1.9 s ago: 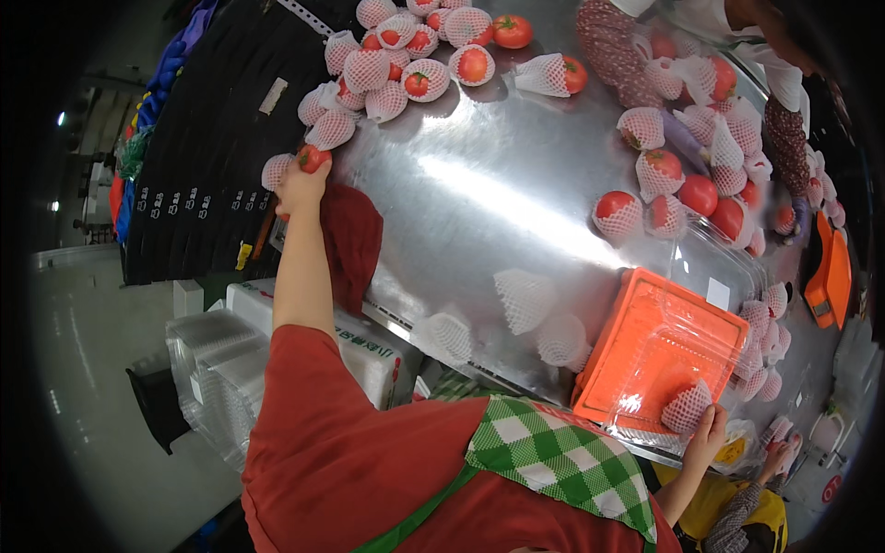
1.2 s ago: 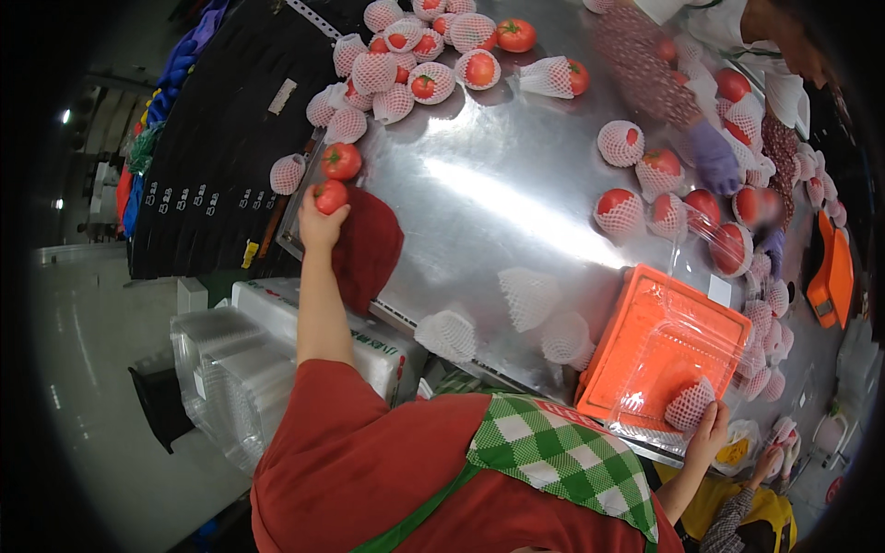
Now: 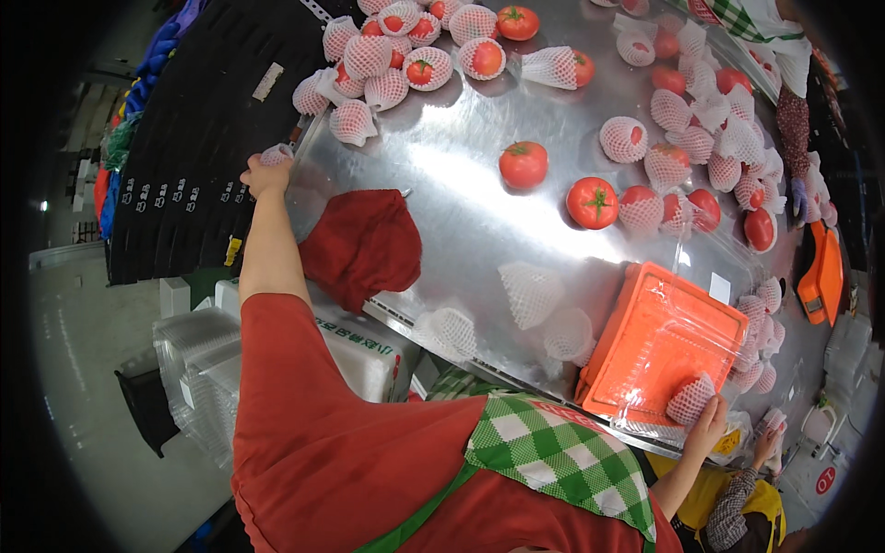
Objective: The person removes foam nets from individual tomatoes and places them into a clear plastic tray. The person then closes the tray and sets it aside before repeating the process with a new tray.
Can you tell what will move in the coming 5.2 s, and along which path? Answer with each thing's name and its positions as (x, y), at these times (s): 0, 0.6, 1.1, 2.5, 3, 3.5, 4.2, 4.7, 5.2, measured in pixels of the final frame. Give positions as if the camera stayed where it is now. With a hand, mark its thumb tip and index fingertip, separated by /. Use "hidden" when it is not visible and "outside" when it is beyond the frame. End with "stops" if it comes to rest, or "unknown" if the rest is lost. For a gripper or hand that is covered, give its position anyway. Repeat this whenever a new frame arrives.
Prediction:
red tomato: (275, 158) (540, 218) (685, 390) (644, 407) (692, 370) (699, 364) (591, 393) (419, 425) hidden
white foam net: (275, 155) (533, 203) (673, 365) (649, 344) (639, 327) (637, 331) (597, 329) (568, 327) (568, 327)
left hand: (291, 157)/(256, 156) (499, 191)/(568, 193) (669, 408)/(672, 335) (638, 364)/(654, 349) (654, 345)/(660, 329) (660, 348)/(673, 311) (593, 427)/(595, 357) (435, 432)/(409, 424) (484, 404)/(475, 399)
right hand: (715, 399)/(710, 394) (702, 391)/(705, 387) (686, 403)/(705, 387) (691, 377)/(681, 378) (709, 375)/(691, 335) (726, 362)/(693, 330) (613, 409)/(602, 366) (564, 418)/(558, 389) (630, 417)/(634, 385)

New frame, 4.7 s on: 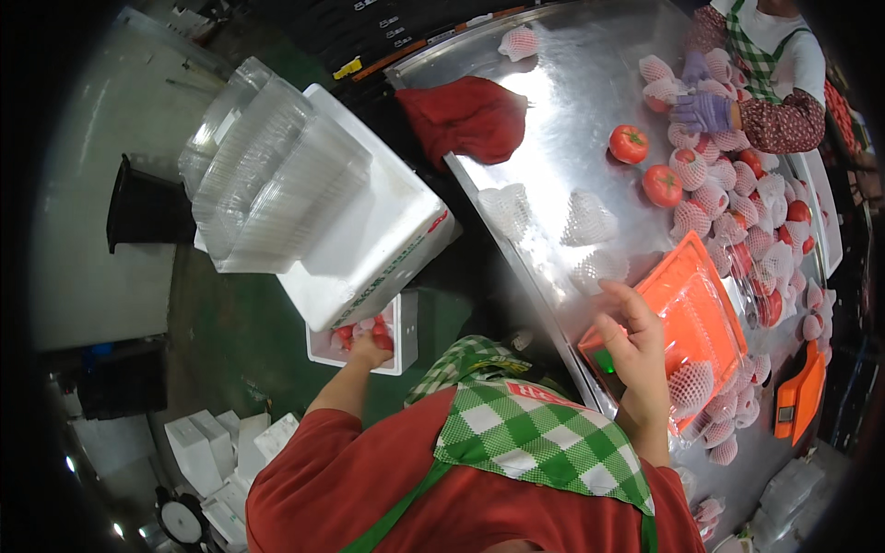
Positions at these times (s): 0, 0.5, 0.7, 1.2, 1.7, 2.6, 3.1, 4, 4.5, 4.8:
red tomato: (628, 144) (628, 144) (628, 144) (614, 139) (659, 254) (637, 298) (608, 261) (502, 171) (514, 214) (534, 241)
white foam net: (588, 218) (588, 218) (588, 218) (588, 218) (588, 218) (588, 218) (588, 218) (588, 218) (595, 215) (555, 209)
left hand: (391, 354)/(369, 334) (473, 330)/(462, 327) (605, 221)/(616, 200) (620, 135)/(611, 128) (635, 207)/(660, 234) (618, 263)/(638, 271) (598, 239)/(636, 263) (467, 145)/(521, 158) (481, 181)/(521, 191) (512, 204)/(542, 216)
right hand: (593, 319)/(598, 286) (648, 357)/(659, 328) (659, 368)/(671, 341) (663, 388)/(674, 367) (662, 352)/(672, 327) (608, 329)/(659, 273) (589, 310)/(651, 259) (538, 299)/(563, 267) (553, 250)/(579, 230) (561, 257)/(571, 239)

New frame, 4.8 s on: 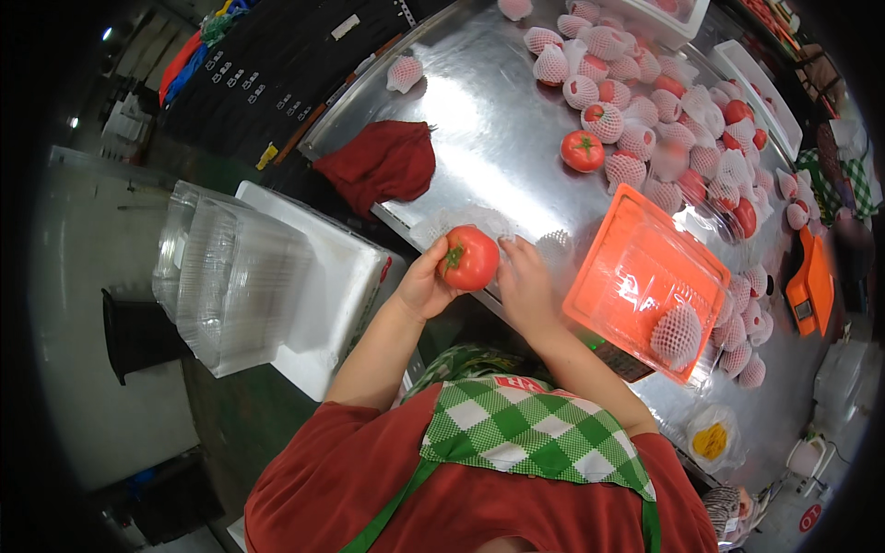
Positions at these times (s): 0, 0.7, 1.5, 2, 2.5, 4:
red tomato: (467, 259) (510, 244) (640, 276) (636, 281) (637, 272) (636, 280)
white foam net: (474, 223) (542, 224) (662, 272) (660, 278) (640, 257) (640, 258)
left hand: (435, 234)/(470, 231) (490, 202)/(516, 213) (645, 293)/(634, 249) (628, 289)/(637, 257) (521, 167)/(494, 126) (418, 170)/(394, 154)
right hand: (501, 262)/(506, 242) (542, 268)/(556, 245) (644, 312)/(652, 314) (634, 316)/(642, 320) (619, 291)/(660, 253) (619, 299)/(664, 261)

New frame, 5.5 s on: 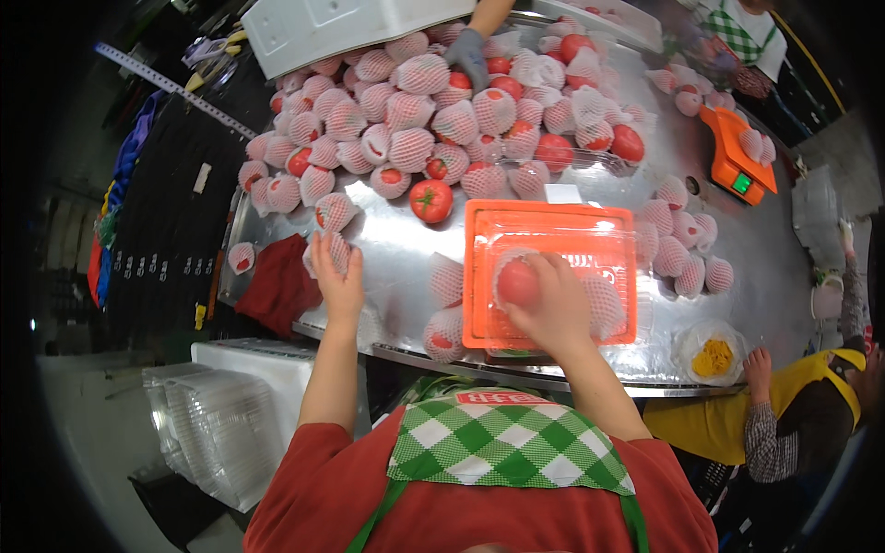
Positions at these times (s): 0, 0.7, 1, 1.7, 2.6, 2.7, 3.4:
red tomato: (519, 281) (560, 276) (559, 277) (539, 281) (535, 294) (535, 294) (553, 265)
white foam net: (509, 264) (557, 252) (548, 264) (523, 276) (525, 288) (526, 289) (550, 264)
left hand: (357, 252)/(330, 234) (533, 283)/(528, 274) (533, 305)/(532, 306) (523, 332)/(519, 333) (517, 317)/(510, 314) (518, 318)/(511, 315) (521, 293)/(518, 282)
right hand: (510, 303)/(532, 258) (537, 299)/(580, 248) (537, 300)/(578, 255) (527, 308)/(559, 258) (522, 316)/(547, 267) (522, 316)/(547, 266) (545, 293)/(580, 248)

